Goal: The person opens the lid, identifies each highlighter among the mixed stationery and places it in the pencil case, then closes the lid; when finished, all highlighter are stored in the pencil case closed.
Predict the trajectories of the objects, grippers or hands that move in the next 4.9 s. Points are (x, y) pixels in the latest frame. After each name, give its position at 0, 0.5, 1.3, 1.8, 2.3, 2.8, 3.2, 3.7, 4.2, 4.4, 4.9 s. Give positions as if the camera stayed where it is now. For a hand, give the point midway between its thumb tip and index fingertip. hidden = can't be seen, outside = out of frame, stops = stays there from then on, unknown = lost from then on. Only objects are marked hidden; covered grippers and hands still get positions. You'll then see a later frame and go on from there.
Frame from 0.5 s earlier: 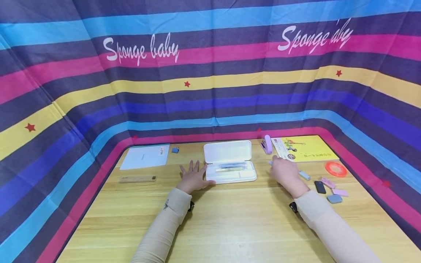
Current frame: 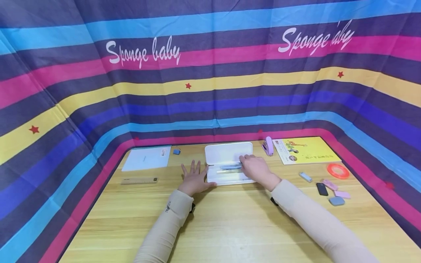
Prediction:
light blue highlighter: (241, 163) (222, 163) (222, 165) (226, 168) stops
pink highlighter: hidden (287, 188) (287, 188) (287, 188) (287, 188) (287, 188) (279, 181) (270, 173) (262, 166) (249, 164) (229, 165)
right hand: (243, 165) (225, 168) (227, 172) (245, 169) (277, 173) (285, 178) (287, 183) (285, 178) (264, 169) (250, 166) (230, 166)

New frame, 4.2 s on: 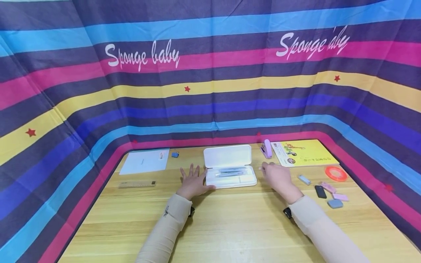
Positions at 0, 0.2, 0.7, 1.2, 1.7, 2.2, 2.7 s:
pink highlighter: (261, 169) (248, 167) (229, 168) (226, 171) stops
right hand: (263, 172) (249, 169) (229, 168) (227, 172) (226, 175) (230, 174) (239, 160)

